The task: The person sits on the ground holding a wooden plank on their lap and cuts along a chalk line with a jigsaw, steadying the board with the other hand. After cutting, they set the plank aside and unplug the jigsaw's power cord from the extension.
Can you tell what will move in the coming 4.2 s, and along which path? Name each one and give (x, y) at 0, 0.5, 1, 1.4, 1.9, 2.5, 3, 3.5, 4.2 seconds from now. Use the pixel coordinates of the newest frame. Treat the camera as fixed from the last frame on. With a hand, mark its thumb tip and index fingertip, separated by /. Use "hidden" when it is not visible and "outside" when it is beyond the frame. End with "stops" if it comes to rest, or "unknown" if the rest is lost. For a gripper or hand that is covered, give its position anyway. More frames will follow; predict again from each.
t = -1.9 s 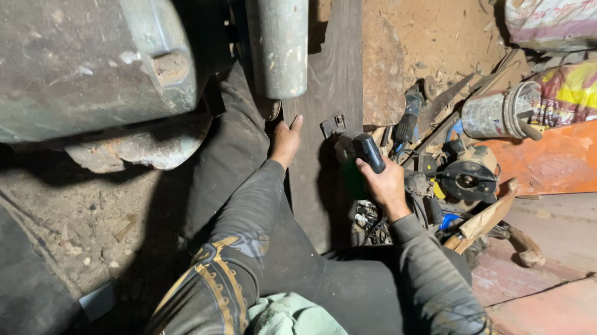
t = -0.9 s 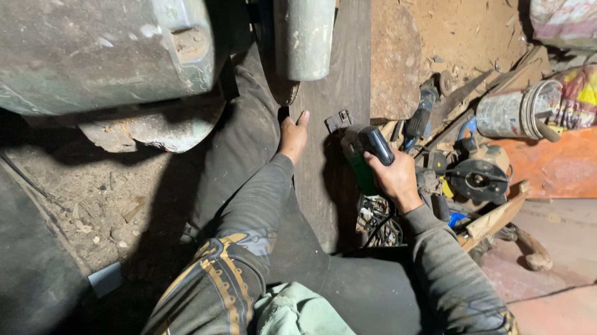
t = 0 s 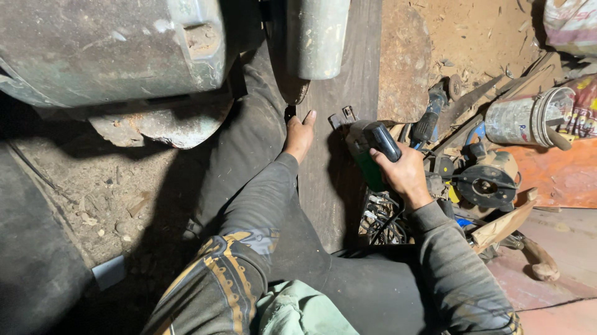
green and black jigsaw: (368, 147) (368, 143) (364, 141) (361, 144) (374, 170) (475, 221) (473, 234) (469, 231) (427, 205)
dark wooden plank: (342, 96) (341, 94) (341, 90) (342, 82) (341, 94) (349, 102) (436, 52) (521, 42) (389, 82)
left hand: (317, 105)/(304, 115) (317, 105)/(304, 116) (316, 105)/(303, 115) (312, 101)/(297, 106) (314, 102)/(302, 107) (323, 90)/(310, 94) (426, 14)/(403, 14) outside (429, 65)/(411, 41)
right hand: (373, 152)/(381, 160) (371, 148)/(379, 154) (368, 145)/(373, 145) (365, 150)/(371, 150) (381, 172)/(385, 182) (494, 246)/(487, 237) (483, 248)/(474, 243) (476, 245)/(469, 242) (430, 218)/(424, 221)

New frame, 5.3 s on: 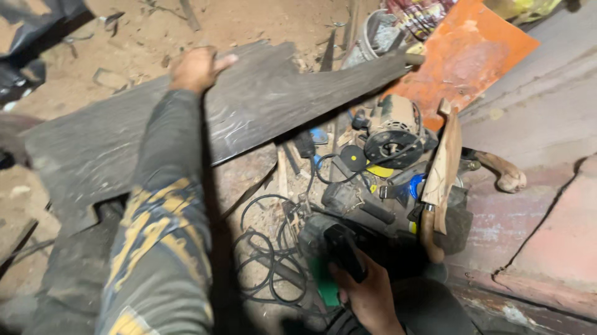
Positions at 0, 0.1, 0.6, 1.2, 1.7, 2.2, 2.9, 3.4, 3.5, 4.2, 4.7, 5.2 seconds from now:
green and black jigsaw: (330, 251) (330, 251) (322, 249) (327, 249) (358, 251) (338, 248) (312, 262) (339, 259) (335, 260) (289, 229) (288, 213) (292, 207)
dark wooden plank: (229, 114) (221, 113) (222, 118) (210, 119) (210, 119) (210, 119) (204, 107) (202, 107) (200, 115) (207, 162) (196, 169) (193, 171)
flat reddish stone slab: (244, 177) (244, 177) (244, 177) (244, 177) (244, 177) (192, 167) (161, 112) stops
left hand: (237, 61)/(215, 57) (216, 55)/(196, 52) (242, 77)/(218, 72) (267, 154)/(266, 143) (187, 188)/(204, 200) (132, 181)/(164, 164) (194, 143)/(161, 97) (187, 105)/(153, 61) (187, 111)/(149, 69) (202, 147)/(158, 128) (204, 144)/(164, 126) (206, 145)/(167, 128)
right hand: (332, 268)/(334, 254) (333, 270)/(334, 252) (326, 268)/(327, 263) (332, 253)/(336, 260) (367, 248)/(363, 247) (343, 239)/(342, 246) (316, 262)/(318, 269) (343, 269)/(346, 276) (339, 267)/(342, 275) (291, 223)/(300, 230) (292, 203)/(301, 209) (297, 198)/(309, 209)

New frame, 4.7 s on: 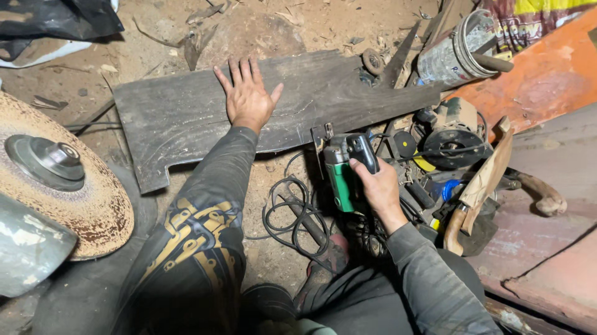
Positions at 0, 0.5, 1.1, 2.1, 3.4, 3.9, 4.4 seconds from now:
green and black jigsaw: (345, 169) (348, 166) (348, 156) (349, 141) (345, 126) (346, 121) (344, 117)
left hand: (281, 84)/(250, 55) (283, 86)/(252, 58) (286, 88)/(254, 59) (289, 87)/(258, 56) (290, 87)/(262, 57) stops
right hand: (354, 161)/(357, 170) (357, 159)/(363, 173) (357, 145)/(363, 160) (359, 130)/(361, 143) (356, 111)/(359, 123) (355, 105)/(357, 117) (353, 99)/(355, 111)

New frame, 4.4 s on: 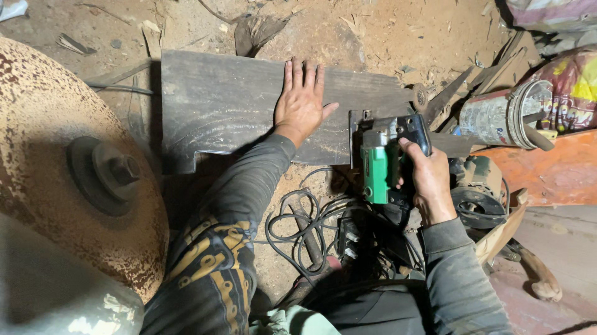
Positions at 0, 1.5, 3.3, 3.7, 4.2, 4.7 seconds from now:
green and black jigsaw: (387, 155) (396, 213) (466, 252) (491, 286) (481, 267) (391, 215)
curved dark wood piece: hidden hidden (356, 242) (277, 177) (324, 166) (319, 131)
right hand: (403, 141)/(401, 153) (417, 199)/(414, 209) (480, 247)/(469, 249) (513, 279)/(501, 279) (498, 263)/(487, 264) (402, 211)/(398, 218)

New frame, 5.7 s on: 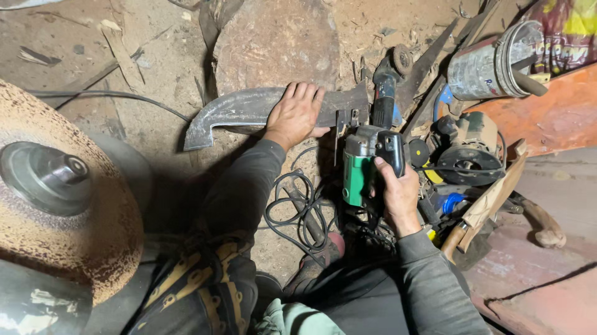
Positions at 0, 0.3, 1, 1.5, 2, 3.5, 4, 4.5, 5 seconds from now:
green and black jigsaw: (368, 161) (369, 159) (369, 153) (370, 150) (370, 146) (370, 138) (370, 137) (366, 147) (390, 199)
left hand: (328, 135)/(319, 85) (328, 134)/(320, 86) (326, 137)/(319, 86) (326, 135)/(320, 86) (327, 135)/(320, 86) (326, 134)/(320, 86) (326, 134)/(320, 85) (324, 133)/(319, 85) (299, 136)/(311, 89)
right hand: (379, 160)/(377, 167) (380, 157)/(379, 167) (382, 150)/(382, 161) (382, 145)/(382, 156) (383, 141)/(382, 152) (384, 134)/(382, 144) (383, 131)/(381, 142) (378, 141)/(378, 152) (405, 193)/(403, 203)

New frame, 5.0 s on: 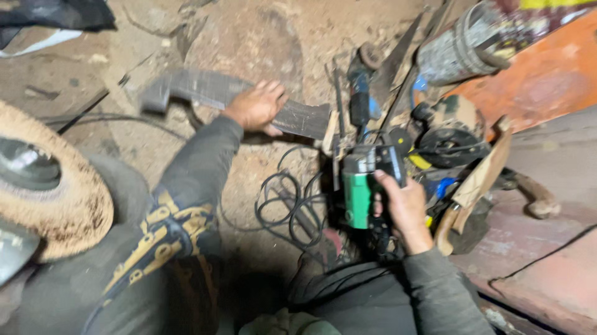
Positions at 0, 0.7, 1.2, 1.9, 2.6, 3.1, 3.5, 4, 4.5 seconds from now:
green and black jigsaw: (366, 182) (302, 208) (301, 197) (302, 191) (297, 188) (296, 186) (296, 186) (290, 184) (287, 182)
curved dark wood piece: (239, 99) (236, 95) (250, 108) (247, 94) (247, 90) stops
left hand: (279, 137)/(285, 93) (240, 131)/(266, 109) (266, 94)/(253, 74) (268, 92)/(244, 50) (270, 89)/(247, 51) (269, 87)/(248, 48) stops
right hand: (378, 174)/(379, 185) (311, 226)/(319, 219) (310, 211)/(322, 207) (309, 203)/(316, 193) (304, 200)/(313, 190) (300, 198)/(309, 183) (300, 191)/(315, 192) (294, 187)/(307, 196) (291, 183)/(304, 194)

